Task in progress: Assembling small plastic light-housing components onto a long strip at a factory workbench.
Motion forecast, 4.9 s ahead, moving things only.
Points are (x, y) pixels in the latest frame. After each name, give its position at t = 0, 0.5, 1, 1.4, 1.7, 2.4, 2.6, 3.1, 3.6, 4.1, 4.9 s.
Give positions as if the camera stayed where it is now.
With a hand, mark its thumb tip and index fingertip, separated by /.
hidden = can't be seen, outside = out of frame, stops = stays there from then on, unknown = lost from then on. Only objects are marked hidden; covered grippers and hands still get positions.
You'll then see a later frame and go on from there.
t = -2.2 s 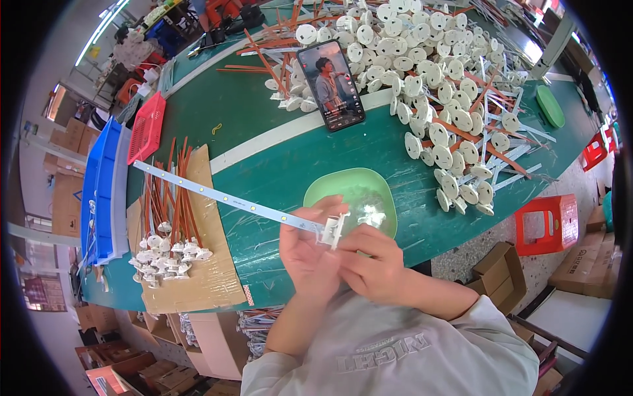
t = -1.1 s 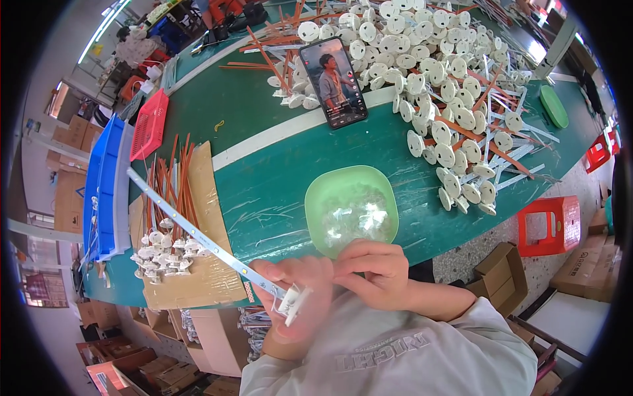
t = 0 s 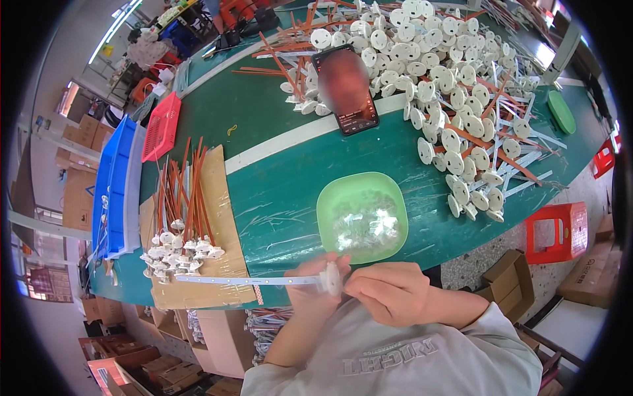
LED strip with white round base: (259, 281) (257, 275) (187, 222) (155, 205) (164, 184) stops
LED strip with white round base: hidden hidden hidden hidden hidden (438, 154) (332, 162) (288, 183) (281, 189) (242, 245) (241, 243)
left hand: (339, 296)/(320, 264) (345, 309)/(330, 270) (267, 247)/(260, 224) (146, 218)/(142, 218) (152, 220)/(135, 213) (364, 293)/(376, 261) (368, 303)/(384, 261) (350, 271)/(358, 247) (333, 279)/(344, 246) (332, 278)/(324, 248) (335, 274)/(328, 224)
right hand: (353, 286)/(354, 283) (353, 291)/(350, 287) (378, 258)/(376, 255) (535, 162)/(537, 157) (519, 152)/(523, 144) (424, 268)/(440, 266) (383, 291)/(389, 283) (365, 271)/(365, 267) (361, 269)/(357, 268) (372, 235)/(371, 225) (360, 222)/(363, 217)

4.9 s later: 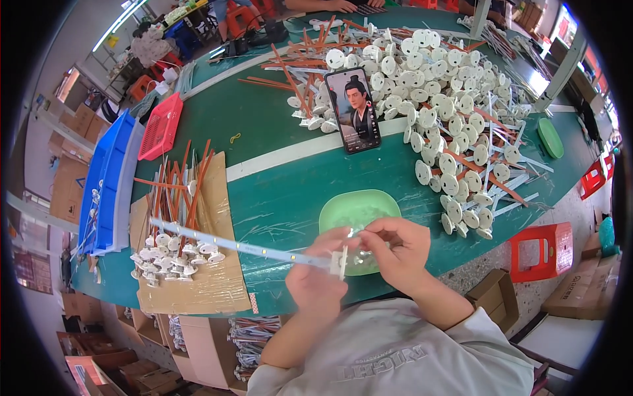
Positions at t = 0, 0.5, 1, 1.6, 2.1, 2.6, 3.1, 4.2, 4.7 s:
LED strip with white round base: (249, 248) (275, 223) (271, 227) (263, 232) (272, 232) (270, 250) (275, 256) (274, 253) (266, 250)
left hand: (342, 281)/(334, 236) (337, 262)/(348, 216) (330, 261)/(341, 219) (334, 282)/(341, 231) (305, 307)/(338, 251) (314, 319)/(335, 257) (348, 280)/(337, 248) (356, 297)/(352, 248) (350, 299)/(346, 248)
right hand: (360, 236)/(364, 230) (366, 237)/(370, 234) (352, 251)/(356, 239) (356, 263)/(359, 256) (360, 261)/(365, 255) (368, 264)/(373, 259) (365, 275)/(369, 272) (367, 278)/(369, 276) (362, 276)/(364, 274)

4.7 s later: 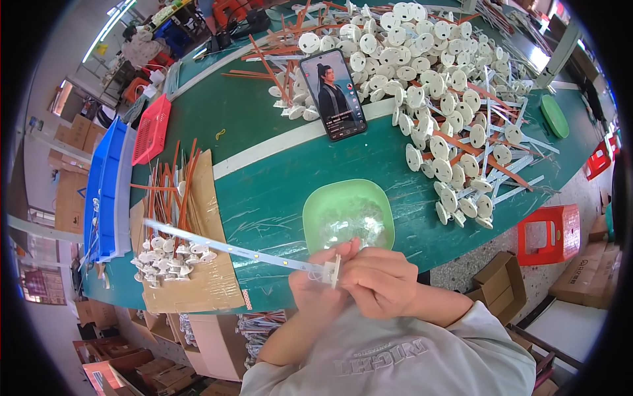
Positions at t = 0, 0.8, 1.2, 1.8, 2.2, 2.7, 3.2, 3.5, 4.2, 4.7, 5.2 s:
LED strip with white round base: (242, 252) (229, 237) (180, 180) (163, 208) hidden hidden hidden hidden hidden hidden hidden
LED strip with white round base: hidden hidden hidden hidden hidden hidden (503, 139) (498, 150) (432, 201) (385, 146) (257, 226)
left hand: (331, 300)/(328, 246) (321, 304)/(321, 248) (226, 235)/(218, 223) (169, 235)/(155, 232) (237, 270)/(236, 272) (263, 257)/(262, 261) (260, 263)/(259, 266) (265, 265)/(264, 269) (391, 278)/(374, 238) (328, 280)/(346, 256) (312, 291)/(322, 260)
right hand: (344, 275)/(344, 274) (329, 278)/(331, 273) (382, 249)/(384, 247) (472, 195)/(474, 193) (483, 148)/(487, 133) (488, 152)/(499, 141) (499, 147)/(497, 137) (490, 163)/(490, 154) (411, 257)/(401, 242) (362, 290)/(348, 288) (343, 291)/(333, 285)

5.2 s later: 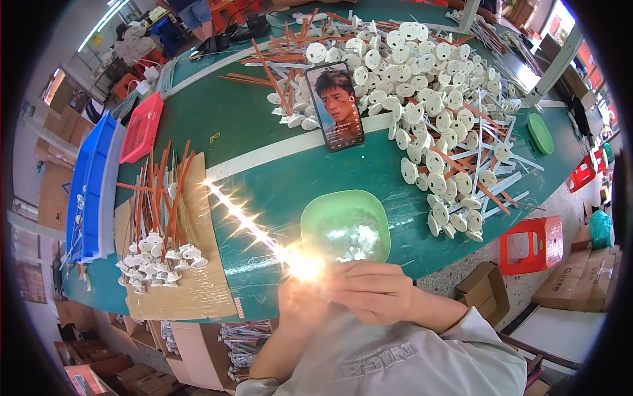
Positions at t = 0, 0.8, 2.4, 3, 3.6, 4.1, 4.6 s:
LED strip with white round base: (257, 233) (247, 231) (257, 199) (258, 201) (240, 227) (253, 243) (250, 280)
left hand: (311, 298)/(319, 268) (320, 302)/(316, 267) (339, 261)/(335, 214) (329, 269)/(331, 220) (321, 296)/(317, 237) (338, 301)/(309, 269) (333, 297)/(309, 263)
right hand: (344, 298)/(336, 292) (340, 283)/(336, 276) (344, 256)/(340, 252) (341, 257)/(339, 250) (342, 263)/(345, 256) (352, 279)/(359, 275) (360, 285)/(364, 285)

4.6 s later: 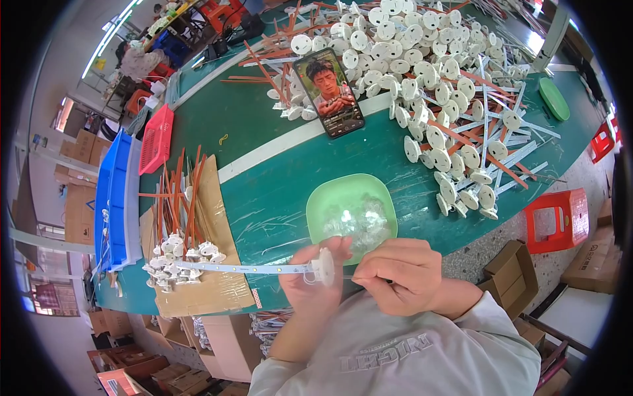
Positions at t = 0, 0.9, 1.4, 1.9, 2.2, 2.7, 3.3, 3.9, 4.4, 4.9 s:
LED strip with white round base: (252, 269) (264, 272) (272, 269) (256, 273) (248, 265) (156, 233) hidden hidden hidden hidden
left hand: (334, 284)/(307, 250) (336, 302)/(324, 253) (346, 307)/(336, 254) (351, 304)/(340, 261) (351, 305)/(343, 263) (172, 266)/(168, 264) (148, 241)/(137, 233) (447, 342)/(467, 327) (405, 350)/(432, 340) (348, 285)/(347, 284)
right hand: (360, 272)/(362, 271) (354, 280)/(354, 280) (363, 275)/(363, 272) (357, 280)/(357, 279) (354, 280)/(352, 279) (435, 203)/(434, 202) (481, 211)/(491, 218) (308, 326)/(304, 319) (391, 300)/(388, 287) (484, 81)/(484, 74)

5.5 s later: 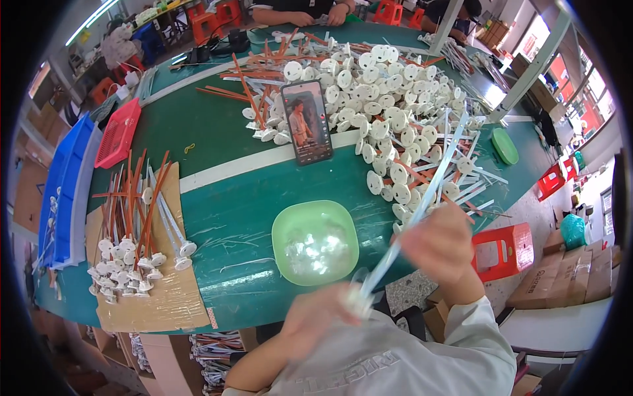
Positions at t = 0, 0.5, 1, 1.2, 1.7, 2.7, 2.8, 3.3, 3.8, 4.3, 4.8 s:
LED strip with white round base: (420, 213) (258, 219) (242, 221) (245, 215) (248, 217) (207, 249) (210, 246) (196, 249) (209, 226) (213, 227) (221, 228)
left hand: (339, 315)/(355, 293) (285, 285)/(306, 268) (271, 293)/(289, 281) (268, 293)/(289, 279) (283, 291)/(299, 273) (289, 302)/(280, 269) (292, 301)/(284, 271) (281, 293)/(272, 261) (260, 267)/(261, 226) (277, 260)/(273, 226) (267, 268)/(272, 227)
right hand: (401, 239)/(403, 249) (319, 308)/(321, 297) (303, 313)/(297, 309) (312, 318)/(303, 311) (319, 311)/(310, 307) (323, 267)/(319, 259) (322, 268)/(320, 262) (316, 259)/(312, 256) (314, 264)/(313, 256) (314, 259)/(308, 253) (303, 268)/(302, 260)

